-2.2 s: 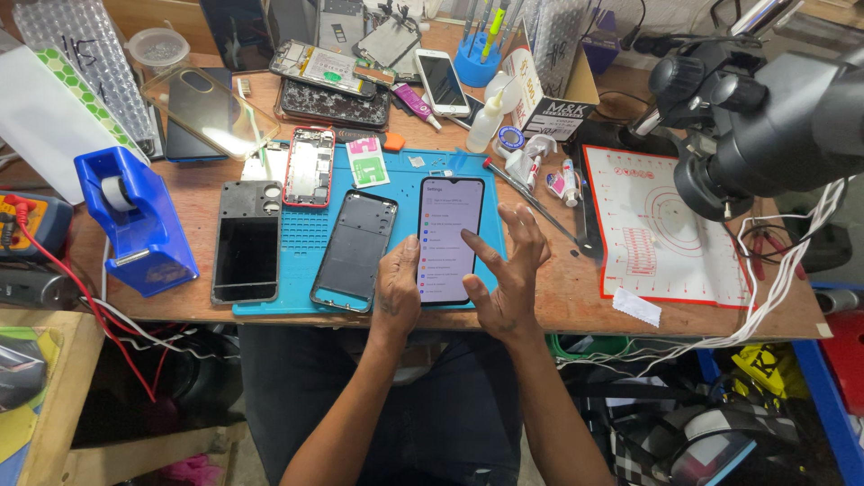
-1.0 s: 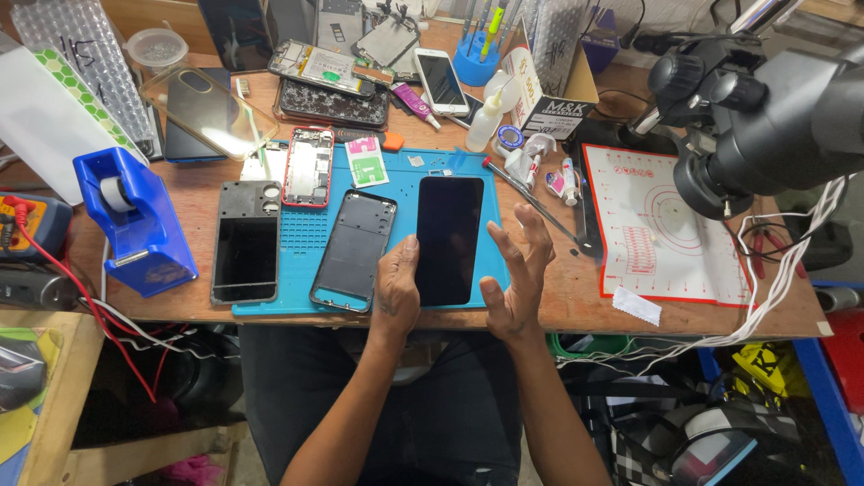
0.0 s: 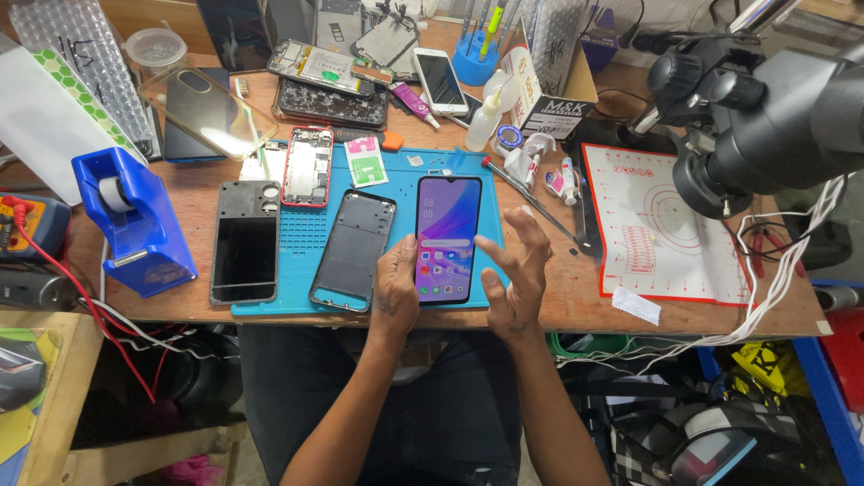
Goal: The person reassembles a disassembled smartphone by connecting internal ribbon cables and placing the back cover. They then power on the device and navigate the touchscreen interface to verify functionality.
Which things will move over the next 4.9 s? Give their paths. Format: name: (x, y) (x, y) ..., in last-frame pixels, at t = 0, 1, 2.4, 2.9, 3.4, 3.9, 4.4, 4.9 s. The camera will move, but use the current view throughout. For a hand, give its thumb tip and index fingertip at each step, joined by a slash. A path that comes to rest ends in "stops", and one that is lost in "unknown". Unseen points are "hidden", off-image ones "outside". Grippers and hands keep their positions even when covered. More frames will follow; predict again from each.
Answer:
left hand: (405, 235)/(437, 259) (405, 236)/(435, 262) (403, 237)/(433, 264) (405, 237)/(434, 263) (406, 239)/(434, 263) (411, 243)/(437, 266) (406, 238)/(429, 270) (406, 237)/(427, 272)
right hand: (483, 270)/(476, 239) (492, 267)/(471, 254) (463, 277)/(504, 210) (448, 287)/(471, 227) (444, 293)/(451, 242) (439, 290)/(461, 223) (459, 291)/(489, 221) (468, 289)/(497, 217)

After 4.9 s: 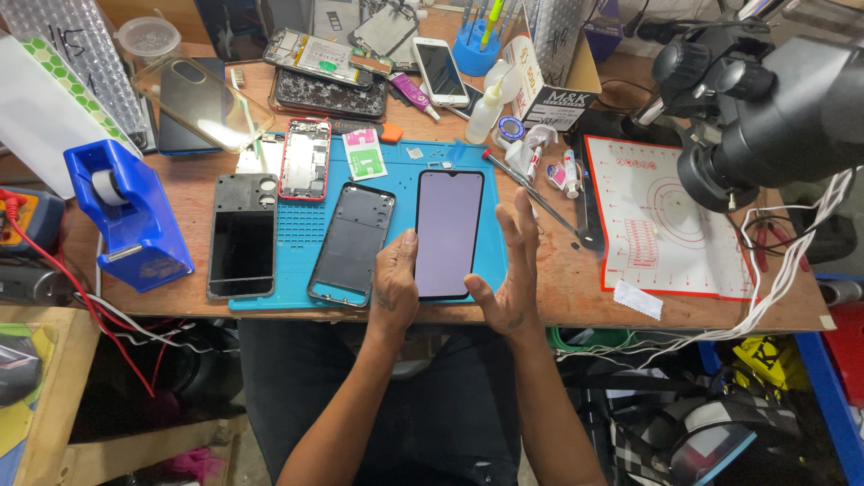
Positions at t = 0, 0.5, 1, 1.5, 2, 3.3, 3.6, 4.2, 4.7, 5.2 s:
right hand: (468, 281)/(498, 208) (483, 253)/(501, 202) (465, 275)/(473, 218) (459, 281)/(475, 220) (456, 282)/(472, 219) (487, 255)/(476, 221) stops

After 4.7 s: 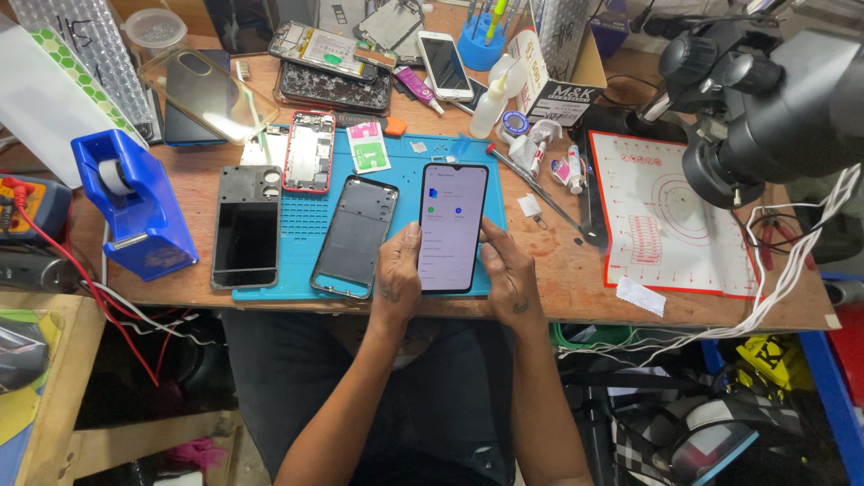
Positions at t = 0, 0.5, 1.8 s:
left hand: (409, 223)/(438, 249) (409, 223)/(434, 253) (438, 220)/(427, 217)

